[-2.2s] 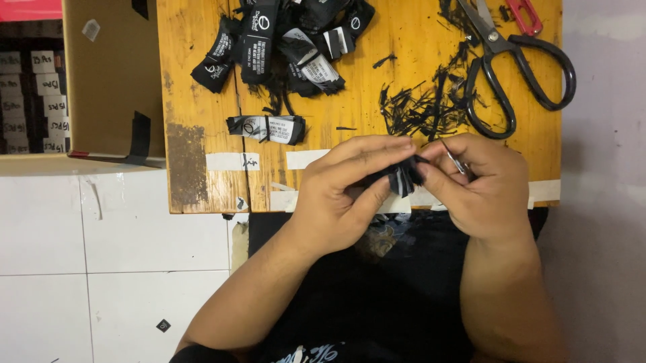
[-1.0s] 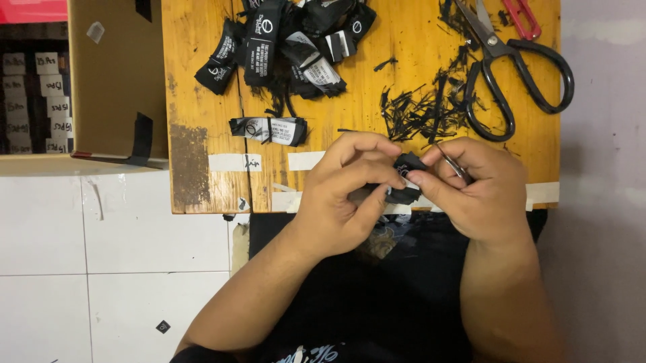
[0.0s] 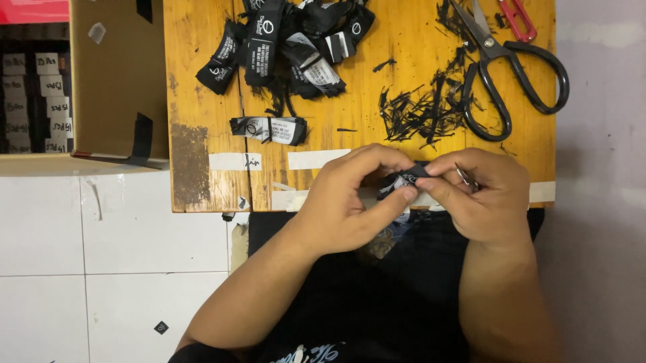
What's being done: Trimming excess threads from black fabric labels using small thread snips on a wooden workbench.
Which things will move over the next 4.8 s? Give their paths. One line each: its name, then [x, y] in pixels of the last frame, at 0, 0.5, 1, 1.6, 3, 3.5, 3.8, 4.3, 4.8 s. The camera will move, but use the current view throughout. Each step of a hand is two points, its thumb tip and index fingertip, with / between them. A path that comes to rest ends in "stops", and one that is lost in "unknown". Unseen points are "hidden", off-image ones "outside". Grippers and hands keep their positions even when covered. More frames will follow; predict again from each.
bundle of black fabric labels: [400, 182] [387, 169] [369, 169] [365, 170] stops
small metal thread snips: [465, 177] [453, 162] [428, 165] [425, 170] stops
left hand: [411, 190]/[411, 169] [400, 181]/[402, 154] [384, 169]/[387, 150] [381, 160]/[388, 157] [380, 161]/[384, 157] [380, 161]/[384, 159] [380, 161]/[384, 159] [379, 159]/[383, 158] [383, 165]/[387, 163]
right hand: [417, 176]/[432, 171] [465, 170]/[431, 159] [430, 171]/[417, 162] [424, 175]/[418, 176] [421, 173]/[410, 169] stops

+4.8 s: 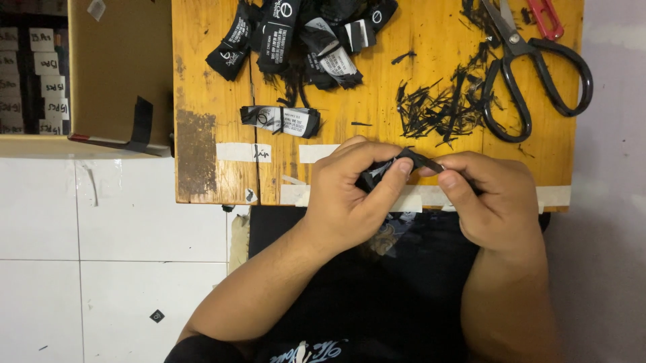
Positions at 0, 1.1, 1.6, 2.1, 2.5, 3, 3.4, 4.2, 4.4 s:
bundle of black fabric labels: [387, 170] [386, 168] [394, 173] [393, 173] [391, 170] [394, 173] [394, 172] [398, 174] [399, 174]
left hand: [405, 162]/[408, 160] [403, 159]/[408, 158] [412, 166]/[420, 163] [409, 166]/[417, 163] [407, 162]/[414, 162] [411, 164]/[417, 164] stops
right hand: [442, 171]/[428, 168] [444, 170]/[429, 172] [442, 172]/[433, 175] [441, 172]/[434, 176] [442, 172]/[428, 172] [442, 173]/[431, 175] [440, 171]/[432, 174] [443, 170]/[437, 179] [442, 172]/[438, 181]

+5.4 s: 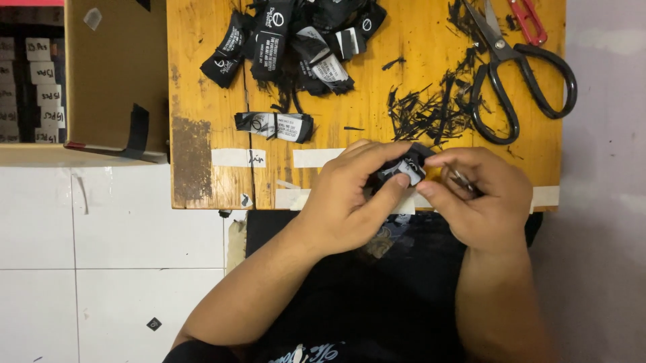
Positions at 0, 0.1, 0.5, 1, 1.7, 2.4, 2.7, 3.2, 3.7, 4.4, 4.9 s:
small metal thread snips: [459, 178] [460, 178] [455, 176] [454, 176] [457, 172] [463, 175] [461, 173] [468, 169] [462, 174] [472, 166] [475, 167]
left hand: [405, 177]/[411, 149] [406, 177]/[411, 151] [414, 182]/[418, 153] [420, 190]/[423, 157] [409, 185]/[410, 117] [410, 178]/[412, 166] [407, 180]/[406, 149] [406, 183]/[410, 164] [406, 183]/[409, 175] [403, 182]/[404, 169] [403, 176]/[403, 147]
right hand: [416, 179]/[431, 164] [415, 186]/[431, 166] [419, 178]/[426, 163] [432, 174]/[432, 167] [432, 166]/[431, 172] [431, 172]/[435, 166] [439, 167]/[435, 176] [446, 174]/[437, 165] [435, 172]/[435, 175] [445, 172]/[438, 160] [440, 167]/[448, 154]

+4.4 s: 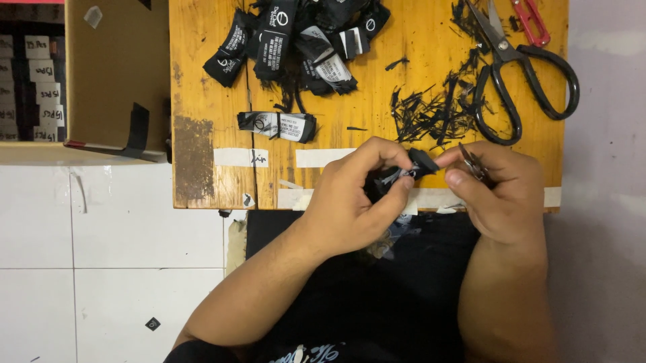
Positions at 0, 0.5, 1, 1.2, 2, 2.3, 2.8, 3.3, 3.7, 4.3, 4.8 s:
bundle of black fabric labels: [401, 174] [398, 170] [398, 169] [397, 169] [401, 179] [388, 170] [381, 159] [374, 161] stops
small metal thread snips: [474, 165] [478, 166] [474, 167] [473, 167] [465, 173] [464, 167] [441, 156] [432, 164] stops
left hand: [406, 181]/[407, 168] [406, 175]/[406, 146] [412, 177]/[407, 145] [411, 178]/[407, 149] [416, 188]/[416, 160] [405, 170]/[401, 159] [396, 155]/[391, 146] [388, 153]/[386, 152] [389, 156]/[387, 152] [393, 159]/[394, 155] [393, 159]/[394, 155]
right hand: [447, 172]/[440, 159] [442, 166]/[450, 153] [443, 166]/[447, 153] [442, 166]/[444, 157] [431, 170]/[437, 167] [445, 167]/[440, 150] [447, 161]/[428, 158] [437, 166]/[419, 166] stops

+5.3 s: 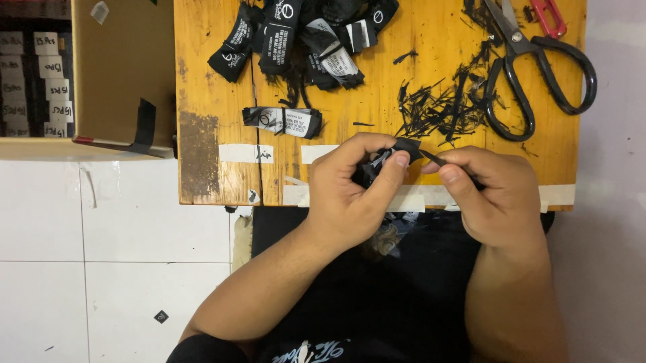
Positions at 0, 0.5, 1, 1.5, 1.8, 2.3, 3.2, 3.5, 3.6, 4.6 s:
bundle of black fabric labels: [385, 161] [386, 162] [389, 164] [389, 163] [391, 165] [393, 163] [409, 168] [410, 169] [412, 169] [398, 150]
small metal thread snips: [443, 162] [444, 164] [444, 164] [444, 163] [444, 165] [449, 156] [465, 167] [467, 165] [468, 163] [452, 148]
left hand: [402, 155]/[403, 151] [404, 157]/[406, 150] [407, 159]/[409, 152] [406, 159]/[408, 152] [412, 162]/[416, 155] [413, 162]/[411, 149] [430, 183]/[421, 127] [427, 181]/[420, 152] [427, 180]/[419, 159] [409, 156]/[403, 135]
right hand: [443, 167]/[427, 169] [446, 168]/[428, 167] [444, 168]/[427, 167] [448, 167]/[428, 166] [447, 167]/[431, 167] [454, 160]/[432, 163] [437, 167]/[435, 152] [443, 157]/[443, 162] [445, 157]/[446, 151] [459, 154]/[441, 151]

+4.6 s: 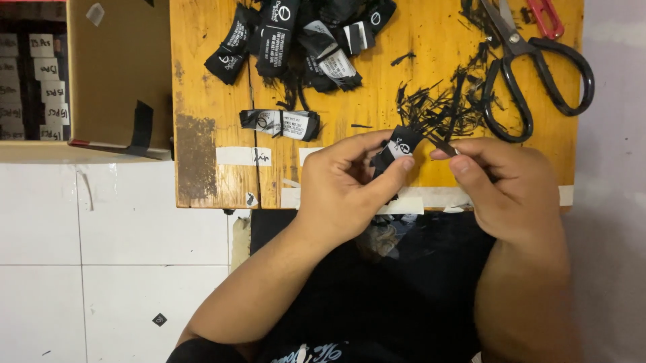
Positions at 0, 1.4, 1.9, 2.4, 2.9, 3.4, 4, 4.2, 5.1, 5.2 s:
bundle of black fabric labels: [396, 152] [392, 156] [392, 156] [391, 156] [390, 155] [392, 162] [392, 164] [393, 163] stops
left hand: [406, 159]/[401, 138] [406, 162]/[410, 141] [404, 162]/[409, 144] [405, 162]/[408, 144] [404, 161]/[406, 139] [408, 168]/[408, 140] [407, 168]/[407, 143] [407, 168]/[409, 143] [411, 172]/[413, 144] [411, 172]/[413, 142]
right hand: [457, 156]/[439, 153] [445, 159]/[433, 153] [443, 161]/[432, 153] [444, 162]/[432, 154] [451, 159]/[434, 157] [442, 163]/[434, 155] [444, 162]/[433, 157] [445, 162]/[435, 156] stops

